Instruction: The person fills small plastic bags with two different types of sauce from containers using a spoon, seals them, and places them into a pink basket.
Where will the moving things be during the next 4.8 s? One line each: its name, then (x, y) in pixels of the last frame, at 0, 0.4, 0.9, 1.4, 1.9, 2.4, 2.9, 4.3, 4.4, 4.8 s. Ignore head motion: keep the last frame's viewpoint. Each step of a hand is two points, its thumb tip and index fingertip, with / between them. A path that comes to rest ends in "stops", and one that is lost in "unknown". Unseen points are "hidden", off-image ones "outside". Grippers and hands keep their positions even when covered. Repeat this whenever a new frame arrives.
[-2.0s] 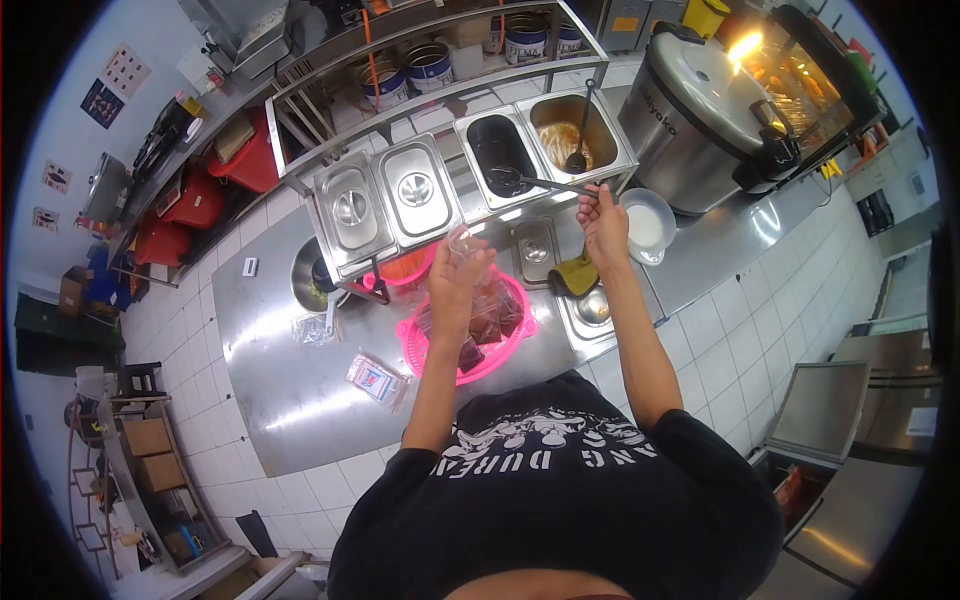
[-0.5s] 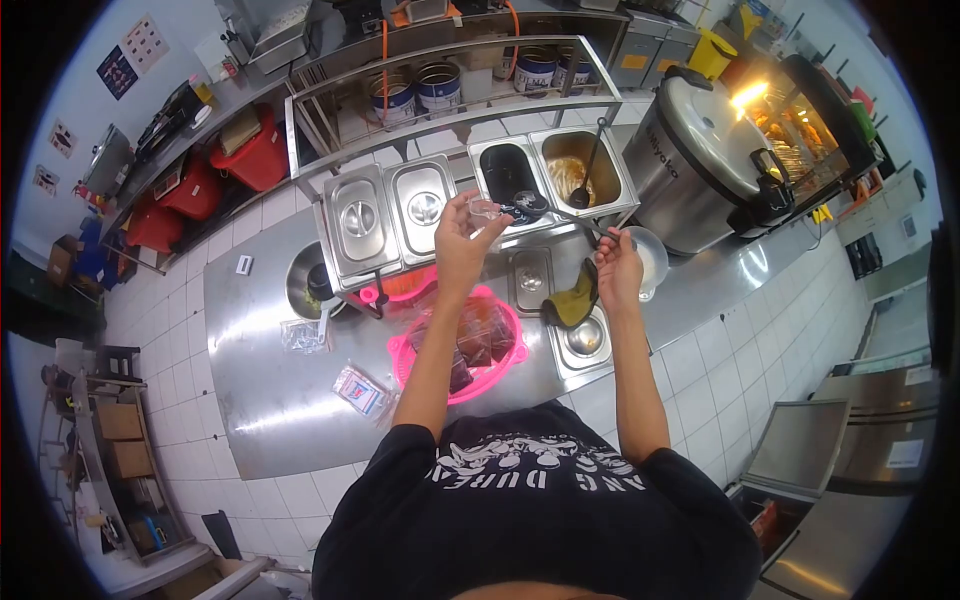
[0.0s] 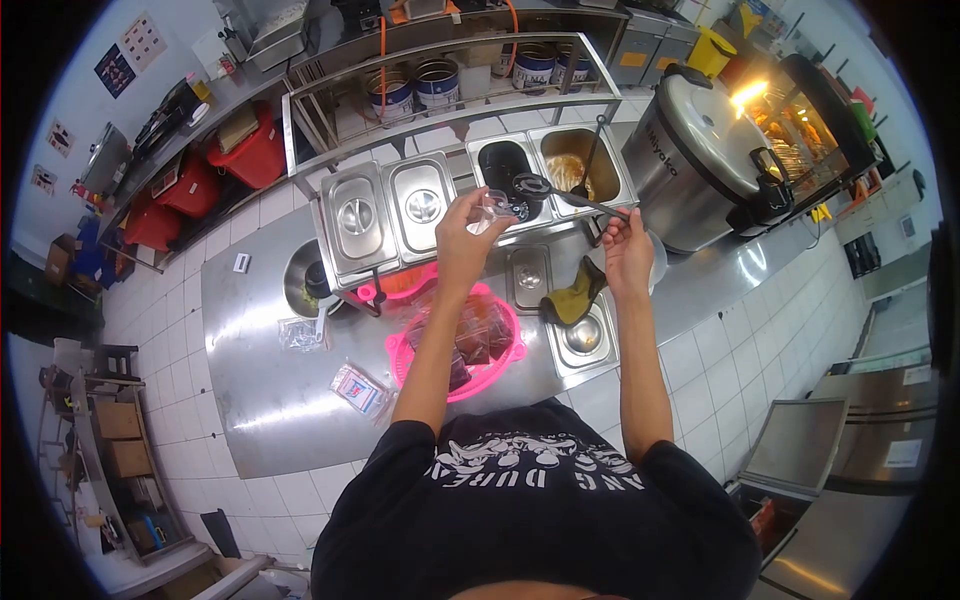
black long-handled sauce spoon: (573, 199) (553, 210) (549, 219) (549, 219) (549, 219) (549, 219) (549, 219) (549, 211) stops
small clear plastic bag: (487, 211) (486, 219) (531, 266) (504, 317) (483, 348) (483, 343) (484, 343) (475, 237) (476, 232) (478, 226)
left hand: (507, 221)/(484, 189) (510, 231)/(483, 195) (533, 291)/(533, 255) (520, 275)/(522, 288) (509, 333)/(536, 336) (512, 344)/(528, 323) (502, 342)/(517, 329) (459, 221)/(465, 204) (452, 215)/(463, 202) (451, 208)/(470, 199)
right hand: (640, 211)/(621, 210) (608, 208)/(591, 210) (537, 273)/(535, 254) (529, 316)/(523, 318) (519, 336)/(498, 322) (513, 338)/(494, 324) (517, 344)/(496, 315) (609, 225)/(593, 222) (614, 231)/(598, 228) (617, 229)/(601, 226)

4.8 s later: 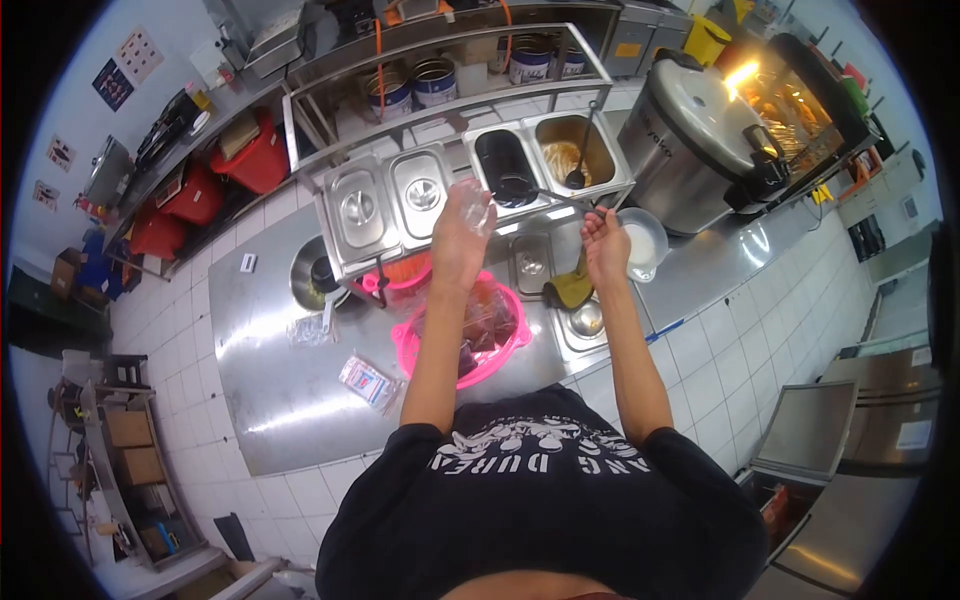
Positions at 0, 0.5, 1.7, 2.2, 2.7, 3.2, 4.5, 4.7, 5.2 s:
black long-handled sauce spoon: (552, 195) (549, 196) (550, 198) (550, 198) (571, 149) (568, 142) (542, 174) (541, 174) (526, 217)
small clear plastic bag: (475, 208) (484, 217) (478, 225) (474, 202) (493, 173) (496, 171) (493, 175) (494, 177) (517, 185)
left hand: (449, 192)/(467, 183) (462, 192)/(478, 188) (452, 199)/(470, 191) (486, 201)/(471, 178) (510, 181)/(486, 148) (515, 179)/(492, 146) (511, 179)/(487, 147) (510, 181)/(486, 148) (508, 183)/(500, 166)
right hand: (614, 209)/(598, 208) (611, 208)/(596, 207) (609, 208)/(594, 207) (611, 208)/(596, 207) (644, 161)/(626, 159) (648, 135)/(627, 137) (595, 167)/(584, 167) (573, 158)/(594, 140) (531, 173)/(530, 167)

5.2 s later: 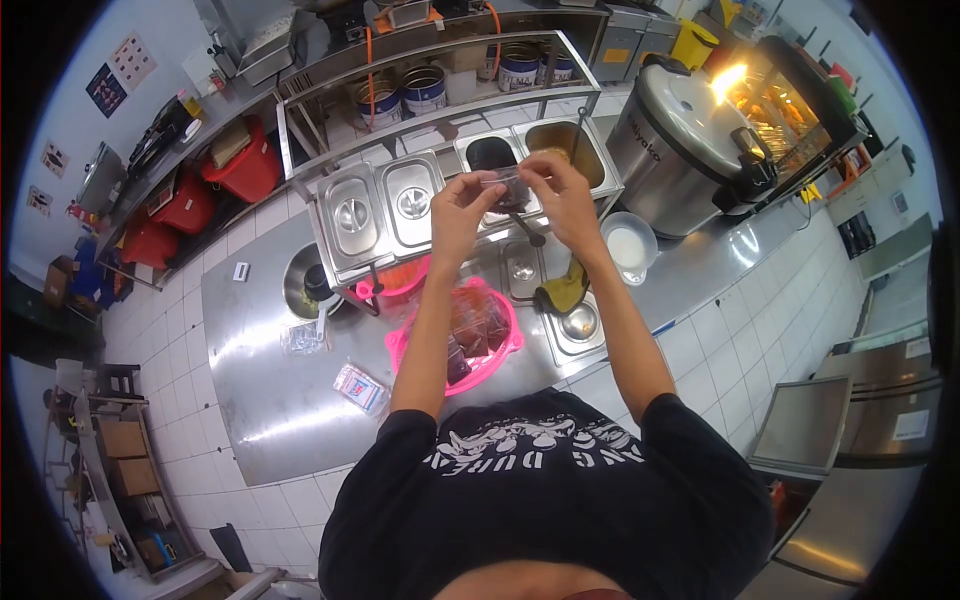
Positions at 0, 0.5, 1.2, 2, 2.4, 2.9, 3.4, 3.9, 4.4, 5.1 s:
small clear plastic bag: (509, 190) (535, 238) (471, 376) (464, 368) (461, 375) stops
small clear plastic bag: hidden hidden hidden hidden hidden hidden hidden hidden (441, 357) (461, 342)
pack of plastic bags with printed label: (362, 390) (362, 390) (362, 390) (362, 390) (362, 390) (360, 382) (414, 361) (420, 353) (419, 354) (366, 377)
left hand: (500, 189)/(492, 173) (510, 216)/(510, 214) (452, 367)/(451, 363) (460, 373)/(439, 362) (398, 367)/(381, 365) (376, 379)/(337, 390) (393, 354)/(401, 351) (411, 353)/(414, 342) (403, 358)/(418, 339) (380, 368)/(353, 379)
right hand: (523, 179)/(521, 173) (548, 216)/(546, 211) (469, 361)/(469, 359) (491, 322)/(492, 316) (563, 293)/(562, 288) (466, 361)/(458, 357) (445, 371)/(433, 360) (452, 365)/(442, 352) (461, 369)/(458, 360) (476, 337)/(476, 335)

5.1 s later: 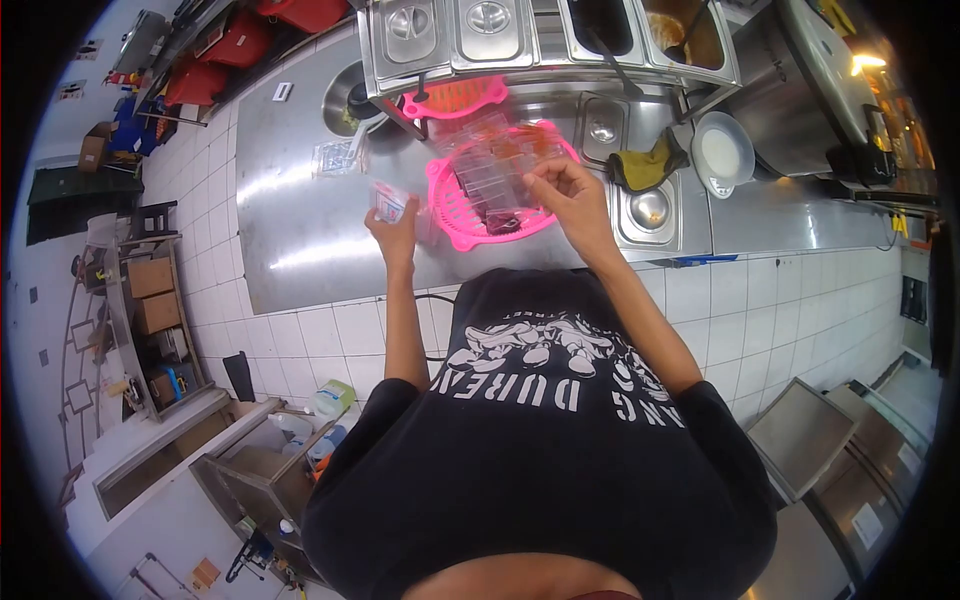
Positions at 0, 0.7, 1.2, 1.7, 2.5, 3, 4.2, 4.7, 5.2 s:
black long-handled sauce spoon: (610, 60) (610, 60) (610, 60) (610, 60) (610, 60) (610, 60) (629, 28) (639, 51) (658, 48)
small clear plastic bag: (510, 180) (530, 180) (537, 155) (534, 165) (530, 159) (547, 174) (529, 231) (557, 90) (573, 12)
left hand: (411, 197)/(380, 205) (530, 195)/(525, 177) (547, 191)/(538, 178) (567, 208)/(558, 211) (547, 195)/(548, 196) (543, 198)/(546, 192) (531, 229)/(551, 213) (579, 119)/(560, 67) (604, 24)/outside
right hand: (530, 179)/(531, 176) (546, 178)/(535, 185) (558, 184)/(562, 183) (568, 207)/(568, 203) (565, 204)/(556, 206) (582, 201)/(578, 204) (652, 27)/(647, 27) (711, 80)/(691, 73) (728, 84)/(709, 75)

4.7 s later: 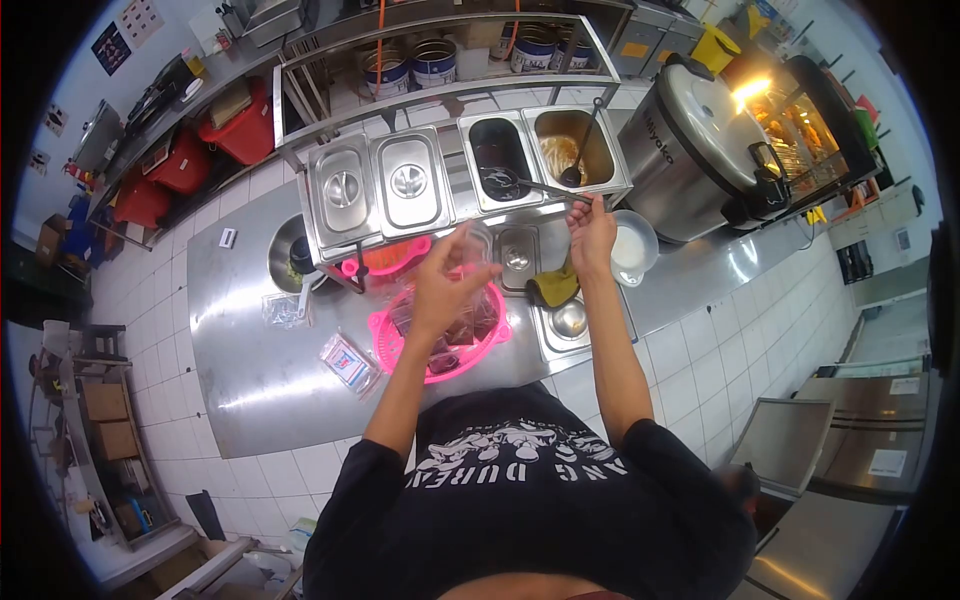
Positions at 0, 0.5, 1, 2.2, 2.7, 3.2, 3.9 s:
black long-handled sauce spoon: (538, 186) (554, 180) (569, 135) (556, 128) (544, 163) (533, 183) (509, 225)
small clear plastic bag: (473, 250) (479, 176) (489, 160) (488, 162) (487, 150) (500, 170) (490, 254)
left hand: (494, 274)/(473, 227) (505, 183)/(475, 157) (509, 167)/(480, 144) (512, 166)/(486, 143) (508, 155)/(483, 133) (518, 171)/(498, 143) (473, 237)/(475, 233)
right hand: (602, 196)/(585, 194) (617, 195)/(600, 192) (646, 149)/(625, 147) (615, 121)/(599, 121) (596, 153)/(580, 158) (525, 173)/(526, 152) (513, 249)/(511, 241)

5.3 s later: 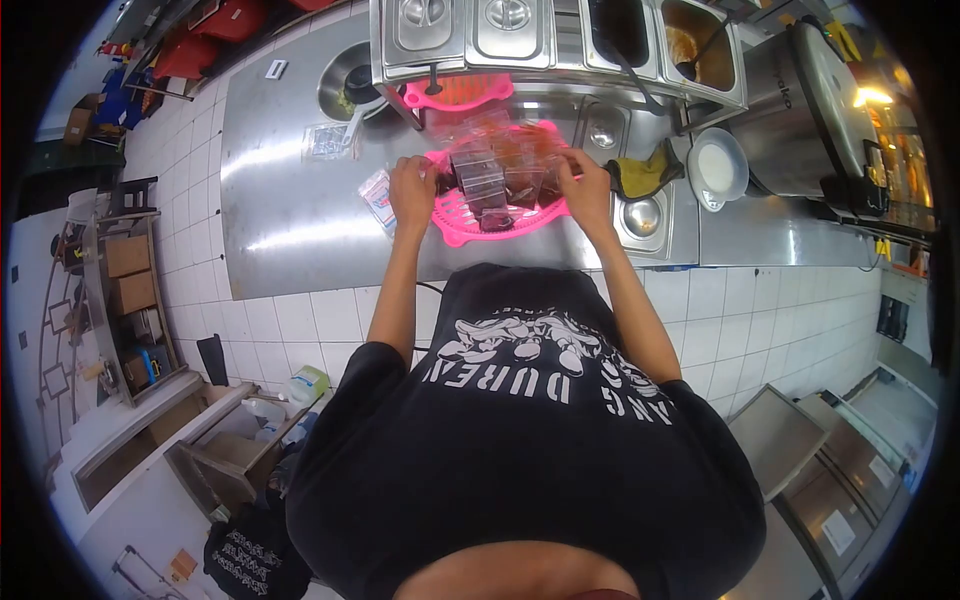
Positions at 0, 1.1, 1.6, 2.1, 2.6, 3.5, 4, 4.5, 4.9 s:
small clear plastic bag: hidden hidden hidden hidden hidden (459, 229) (490, 199) (528, 190) (531, 193)
pack of plastic bags with printed label: (379, 198) (388, 197) (387, 199) (435, 201) (436, 213) (454, 241) (431, 222) (399, 215) (399, 215)
left hand: (437, 174)/(421, 158) (417, 207)/(399, 195) (397, 214)/(394, 212) (437, 208)/(431, 210) (436, 221)/(432, 220) (439, 235)/(436, 233) (418, 221)/(414, 218) (484, 205)/(476, 193) (521, 206)/(525, 201)
right hand: (558, 162)/(557, 154) (532, 175)/(529, 158) (538, 192)/(537, 185) (452, 224)/(455, 213) (465, 217)/(459, 205) (469, 229)/(462, 215) (499, 190)/(494, 188) (549, 185)/(541, 180) (585, 184)/(594, 177)

